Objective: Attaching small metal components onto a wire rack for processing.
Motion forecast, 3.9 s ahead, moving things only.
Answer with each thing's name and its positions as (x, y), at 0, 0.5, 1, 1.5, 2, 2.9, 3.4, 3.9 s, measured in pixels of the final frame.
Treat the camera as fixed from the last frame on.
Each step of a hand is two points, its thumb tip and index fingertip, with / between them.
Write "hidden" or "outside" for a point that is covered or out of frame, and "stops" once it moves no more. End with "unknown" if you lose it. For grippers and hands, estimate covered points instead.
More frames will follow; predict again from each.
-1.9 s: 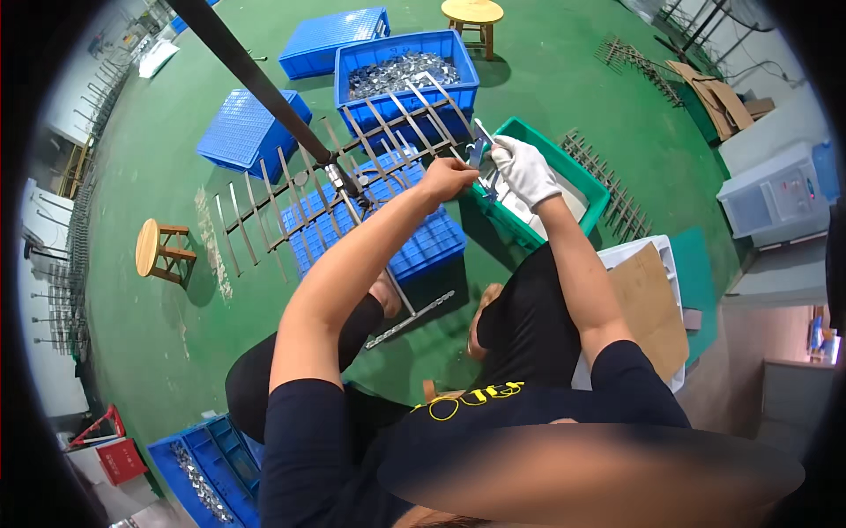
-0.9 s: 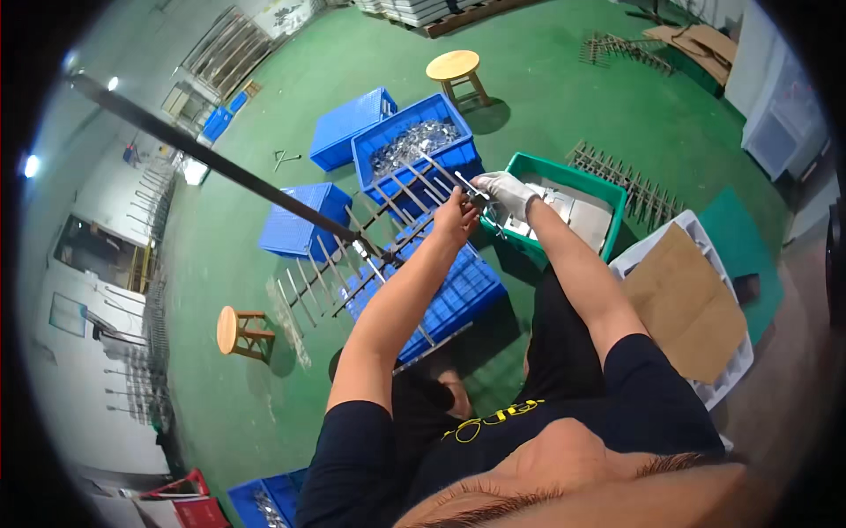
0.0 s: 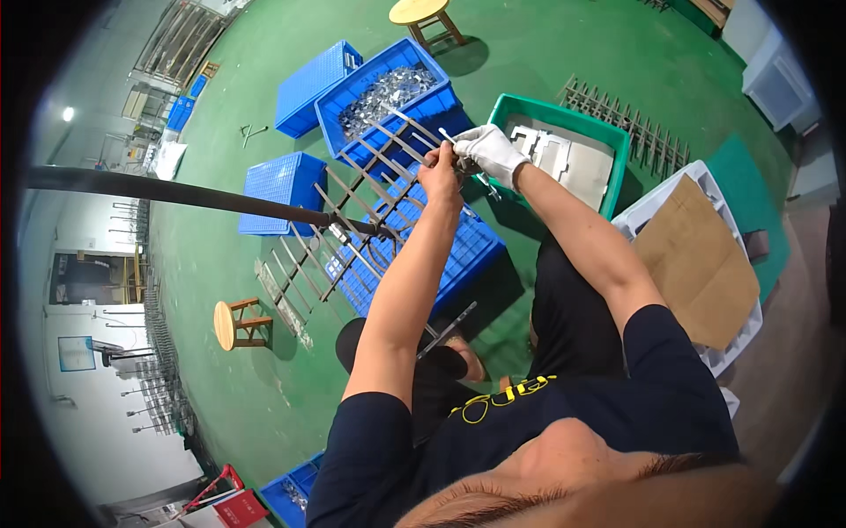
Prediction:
T-handle metal wrench: (434, 333) (434, 333) (434, 333) (410, 335) (401, 316) (395, 304) (390, 308) (578, 279)
left hand: (444, 143)/(446, 151) (448, 136)/(451, 143) (316, 295)/(328, 278) (402, 338)/(422, 327) (407, 329)/(417, 329) (403, 311)/(405, 303) (417, 322)/(433, 319) (296, 252)/(277, 241)
right hand: (458, 149)/(449, 153) (463, 141)/(456, 146) (471, 215)/(444, 209) (473, 358)/(474, 346) (462, 350)/(460, 348) (436, 348)/(439, 338) (433, 360)/(441, 347) (624, 288)/(609, 298)

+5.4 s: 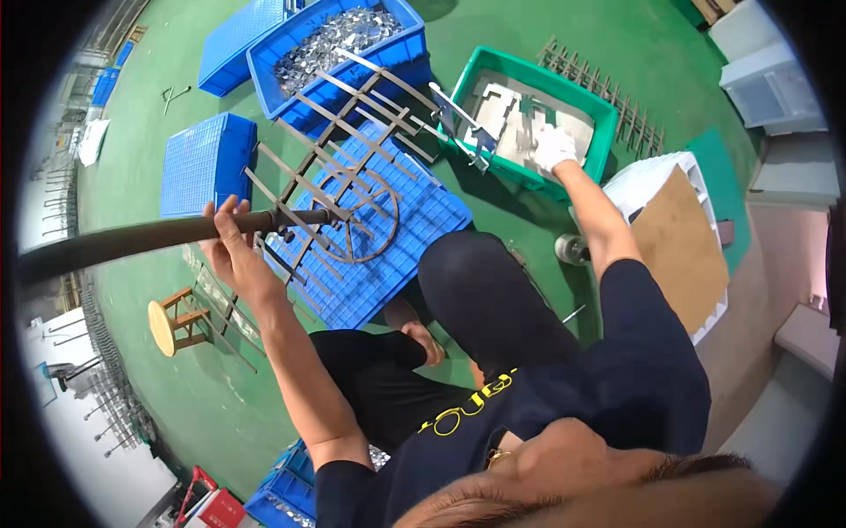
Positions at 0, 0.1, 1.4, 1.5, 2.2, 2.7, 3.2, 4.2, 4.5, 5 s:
flat metal cutout bracket: (537, 124) (566, 124) (479, 244) (476, 234) (459, 180) (453, 177) (449, 176) (444, 173) stops
left hand: (217, 220)/(221, 206) (210, 229)/(195, 219) (462, 268)/(464, 262) (460, 255)/(461, 249) (409, 183)/(435, 176) (406, 181)/(431, 168) (405, 182)/(427, 170) (409, 181)/(427, 165) (419, 183)/(425, 170) (437, 190)/(427, 180)
right hand: (539, 140)/(544, 131) (576, 125)/(580, 116) (509, 281)/(498, 251) (495, 273)/(487, 245) (477, 204)/(470, 186) (475, 192)/(467, 175) (471, 195)/(463, 172) (465, 192)/(456, 173) stops

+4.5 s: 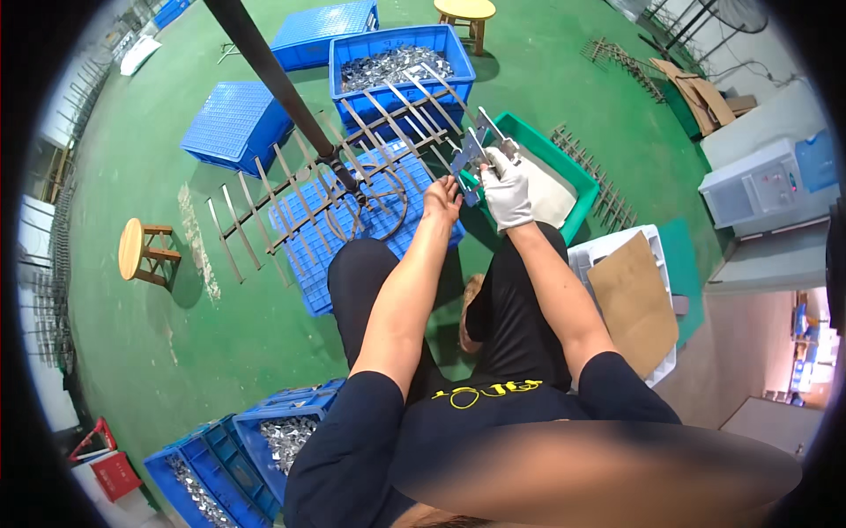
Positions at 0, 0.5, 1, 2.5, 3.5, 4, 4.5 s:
left hand: (440, 173)/(444, 170) (451, 186)/(443, 178) (458, 188)/(453, 181) (453, 180)/(454, 176) (456, 135)/(453, 137) stops

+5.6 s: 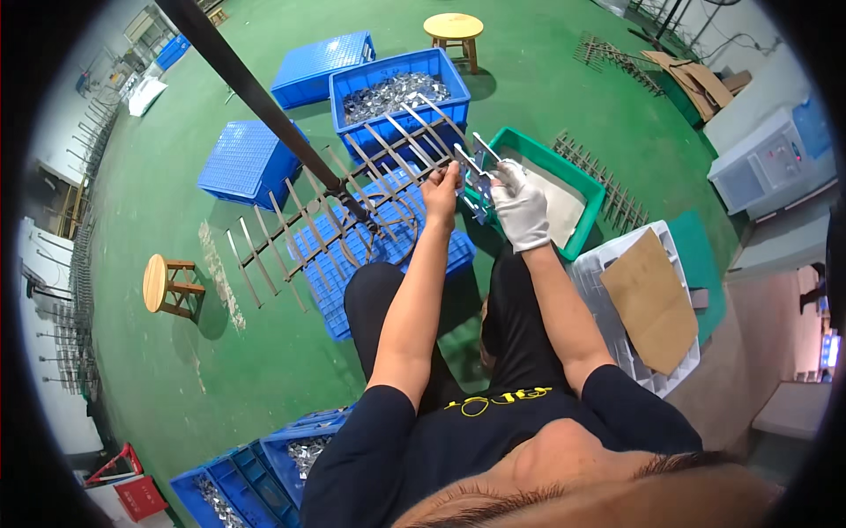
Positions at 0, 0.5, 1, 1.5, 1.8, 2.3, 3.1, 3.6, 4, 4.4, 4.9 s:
flat metal cutout bracket: (471, 182) (475, 177) (477, 158) stops
flat metal cutout bracket: hidden hidden (514, 170) (505, 169) (509, 172) (517, 166) (521, 188) (527, 191) (527, 198) stops
left hand: (454, 165)/(457, 170) (455, 165)/(456, 167) (456, 169)/(457, 170) (437, 156)/(444, 150) (441, 149)/(453, 142) (447, 140)/(459, 132) (448, 136)/(458, 128) (432, 138)/(445, 129) (429, 135)/(440, 126) stops
right hand: (498, 185)/(500, 167) (544, 174)/(543, 159) (527, 199)/(526, 197) (500, 180)/(498, 182) (498, 179)/(494, 180) (525, 176)/(521, 174) (533, 196)/(532, 192) (540, 198)/(550, 194) (512, 173)/(517, 159) (509, 173)/(515, 159) (513, 172)/(522, 155)

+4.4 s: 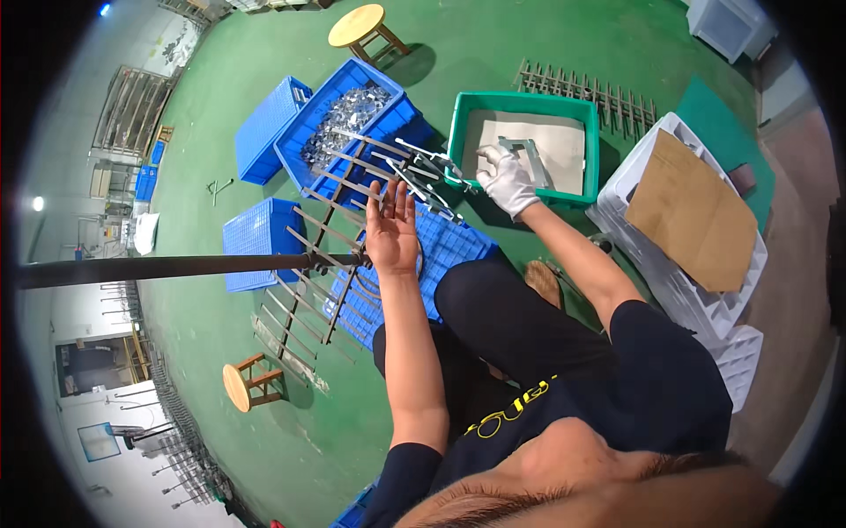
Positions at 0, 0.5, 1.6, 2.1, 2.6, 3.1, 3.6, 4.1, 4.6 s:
flat metal cutout bracket: (438, 164) (440, 157) (438, 207) stops
flat metal cutout bracket: (423, 189) (423, 189) (422, 226) (421, 225) (444, 238) (453, 237) (448, 230) (468, 272) (563, 190)
left hand: (368, 202)/(376, 183) (369, 206)/(376, 189) (396, 201)/(402, 200) (398, 206)/(409, 207) (408, 213)/(417, 216) (412, 209)/(423, 215) (407, 212)/(416, 213) (414, 215)/(417, 210) (422, 260)/(423, 255)
right hand: (476, 178)/(475, 159) (476, 180)/(476, 155) (404, 216)/(402, 222) (410, 211)/(409, 221) (434, 221)/(428, 230) (449, 230)/(442, 234) (455, 228)/(448, 229) (479, 256)/(471, 256) (596, 199)/(587, 198)

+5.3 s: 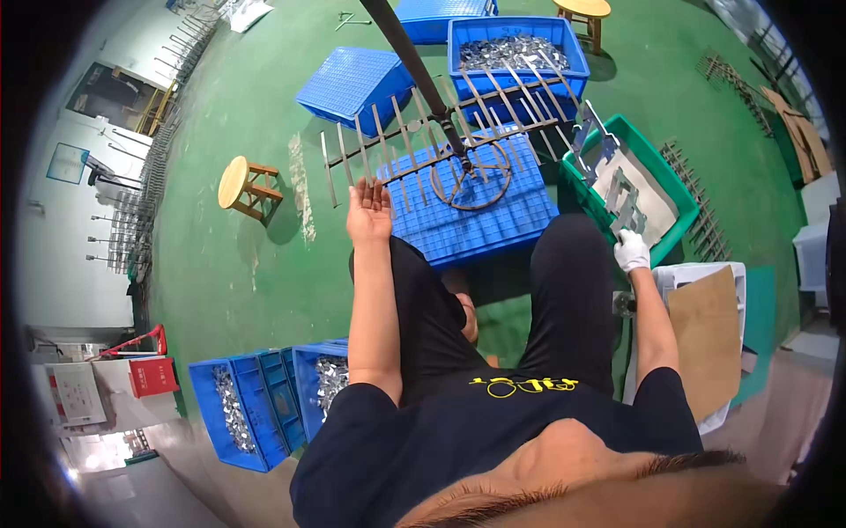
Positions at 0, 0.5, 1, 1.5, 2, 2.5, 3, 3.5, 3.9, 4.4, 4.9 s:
flat metal cutout bracket: (591, 143) (591, 143) (591, 138) (580, 141) (593, 133) (592, 131) (591, 133) (600, 137) (612, 136) (658, 207) (659, 210)
flat metal cutout bracket: (629, 219) (640, 231) hidden hidden hidden hidden hidden hidden hidden hidden (629, 196)
left hand: (354, 186)/(362, 179) (348, 192)/(356, 184) (361, 196)/(368, 187) (552, 158)/(556, 163) (586, 108)/(586, 114) (578, 105)/(580, 117) (584, 105)/(588, 117) (590, 104)/(595, 109) (583, 104)/(588, 107) (585, 117)/(585, 113) (563, 112)/(562, 108)
right hand: (621, 244)/(622, 240) (634, 252)/(637, 247) (624, 128)/(612, 123) (596, 128)/(589, 121) (596, 129)/(587, 117) (596, 125)/(586, 112) (598, 130)/(588, 118) (607, 131)/(597, 119) (618, 136)/(610, 126) (675, 189)/(681, 177) (645, 218)/(649, 217)

